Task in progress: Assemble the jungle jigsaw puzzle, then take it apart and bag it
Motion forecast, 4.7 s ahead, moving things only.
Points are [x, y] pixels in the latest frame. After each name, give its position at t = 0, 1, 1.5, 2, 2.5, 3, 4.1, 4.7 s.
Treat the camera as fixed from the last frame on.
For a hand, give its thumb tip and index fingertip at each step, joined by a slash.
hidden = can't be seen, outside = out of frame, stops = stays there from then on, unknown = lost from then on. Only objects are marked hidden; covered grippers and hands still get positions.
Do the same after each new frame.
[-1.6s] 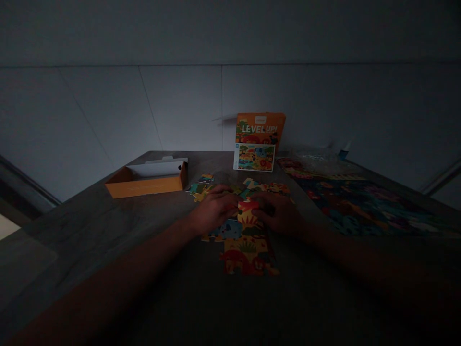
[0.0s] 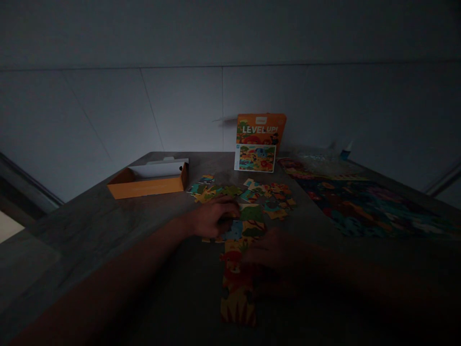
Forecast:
lion paws and grass puzzle piece: [238, 296] [239, 302] [238, 303] [239, 303] [239, 305] [239, 304] [236, 294] [241, 286]
left hand: [227, 223]/[238, 222] [227, 224]/[239, 222] [228, 224]/[238, 222] [227, 224]/[239, 222] [227, 224]/[239, 222] [228, 224]/[239, 222] [234, 216]/[231, 202] [234, 215]/[229, 207]
right hand: [253, 297]/[241, 270] [253, 297]/[237, 276] [253, 300]/[240, 277] [252, 299]/[241, 280] [253, 300]/[244, 282] [254, 299]/[241, 281] [251, 291]/[240, 272] [255, 264]/[255, 257]

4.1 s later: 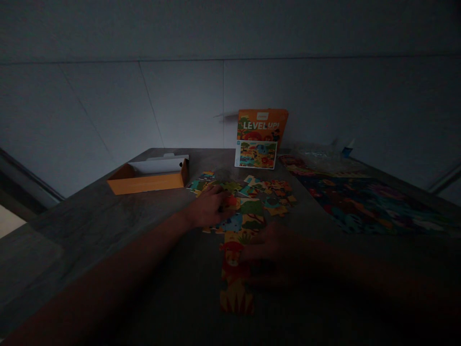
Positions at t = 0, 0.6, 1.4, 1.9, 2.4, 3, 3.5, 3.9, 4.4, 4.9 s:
red and yellow corner puzzle piece: [230, 203] [227, 205] [240, 219] [243, 215] [243, 216] [242, 217] [245, 221] [252, 226] [259, 238] [262, 271]
left hand: [234, 212]/[232, 198] [234, 212]/[229, 203] [237, 234]/[238, 212] [237, 230]/[237, 209] [238, 226]/[234, 210] [238, 223]/[233, 210] [231, 206]/[234, 213] [235, 227]/[250, 219] [237, 241]/[250, 217] [237, 244]/[251, 214]
right hand: [250, 285]/[240, 267] [255, 260]/[255, 253] [248, 230]/[243, 213] [247, 230]/[242, 204] [250, 230]/[242, 206] [250, 230]/[241, 206] [254, 226]/[244, 209] [259, 227]/[245, 214] [259, 238]/[254, 227] [257, 264]/[256, 252]

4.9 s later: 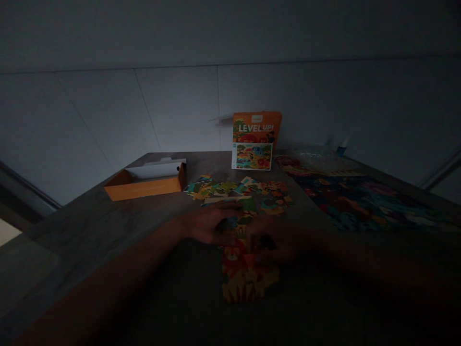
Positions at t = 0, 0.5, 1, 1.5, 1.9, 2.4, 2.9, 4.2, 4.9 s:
red and yellow corner puzzle piece: [259, 272] [266, 278] [266, 279] [265, 279] [265, 273] [266, 272] [265, 275] stops
left hand: [234, 246]/[248, 216] [239, 263]/[253, 218] [246, 280]/[264, 240] [246, 278]/[261, 238] [244, 277]/[264, 227] [245, 275]/[265, 225] [245, 276]/[266, 227] [244, 275]/[264, 225] [242, 273]/[261, 225]
right hand: [254, 265]/[253, 254] [254, 271]/[261, 257] [251, 272]/[257, 254] [251, 269]/[257, 255] [256, 252]/[263, 248] [258, 256]/[267, 251] [257, 263]/[268, 251] [258, 261]/[268, 256] [259, 264]/[270, 257]

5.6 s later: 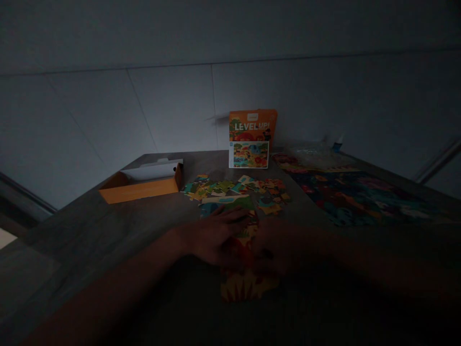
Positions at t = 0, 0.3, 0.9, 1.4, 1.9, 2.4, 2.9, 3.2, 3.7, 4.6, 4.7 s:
red and yellow corner puzzle piece: [264, 279] [264, 280] [287, 292] stops
assembled elephant and lion puzzle section: [245, 228] [245, 228] [239, 224] [236, 225] [236, 233] [234, 235] [233, 237] [233, 238] [237, 238] [246, 239] [246, 239]
left hand: [240, 272]/[257, 222] [241, 271]/[258, 222] [224, 209]/[220, 202] [220, 209]/[221, 198] [228, 222]/[234, 208] [214, 203]/[214, 207] [211, 204]/[209, 206] [213, 205]/[211, 206] [210, 205]/[202, 210] [199, 194]/[188, 194] [199, 194]/[189, 194]
right hand: [258, 270]/[276, 266] [255, 270]/[277, 264] [254, 244]/[273, 242] [249, 242]/[251, 240] [248, 269]/[233, 250] [244, 260]/[235, 245] [241, 256]/[233, 242] [240, 256]/[234, 242] [242, 233]/[242, 233] [247, 225]/[251, 230] [246, 225]/[251, 230]

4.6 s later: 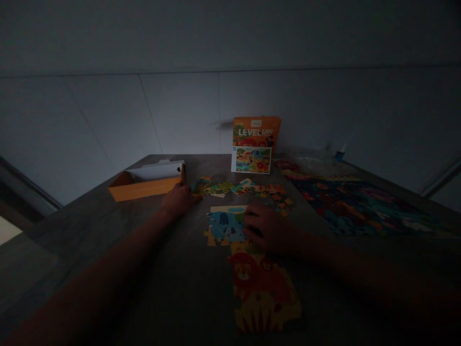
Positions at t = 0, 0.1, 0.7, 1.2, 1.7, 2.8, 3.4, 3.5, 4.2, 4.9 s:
orange tiger puzzle piece: hidden hidden hidden hidden [269, 191] [239, 214] [236, 202] stops
left hand: [201, 196]/[190, 195] [200, 195]/[191, 195] [200, 196]/[195, 196] [202, 194]/[200, 189] [221, 212]/[223, 210] [236, 223]/[245, 198] [228, 207]/[236, 194] [228, 204]/[234, 195] [230, 209]/[238, 189] [226, 197]/[226, 197]
right hand: [246, 229]/[250, 234] [246, 229]/[250, 234] [246, 229]/[249, 232] [265, 196]/[271, 187] [264, 196]/[267, 185] [245, 230]/[238, 207] [249, 215]/[240, 201] [250, 213]/[240, 199] [251, 219]/[235, 207] [250, 223]/[236, 219]

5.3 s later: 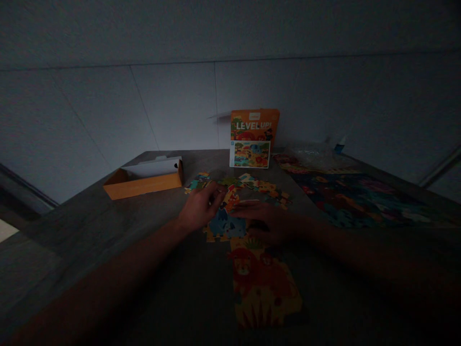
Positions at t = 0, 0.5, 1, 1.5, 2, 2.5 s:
orange tiger puzzle piece: [231, 198] [232, 199] [229, 191] [231, 203] [227, 202] [202, 220]
left hand: [224, 193]/[225, 196] [227, 198]/[228, 199] [222, 194]/[221, 196] [227, 201]/[231, 199] [217, 198]/[228, 192] [204, 209]/[200, 212]
right hand: [250, 231]/[230, 216] [248, 246]/[227, 214] [248, 222]/[232, 201] [247, 217]/[236, 211] [248, 215]/[238, 214] [248, 214]/[243, 217]

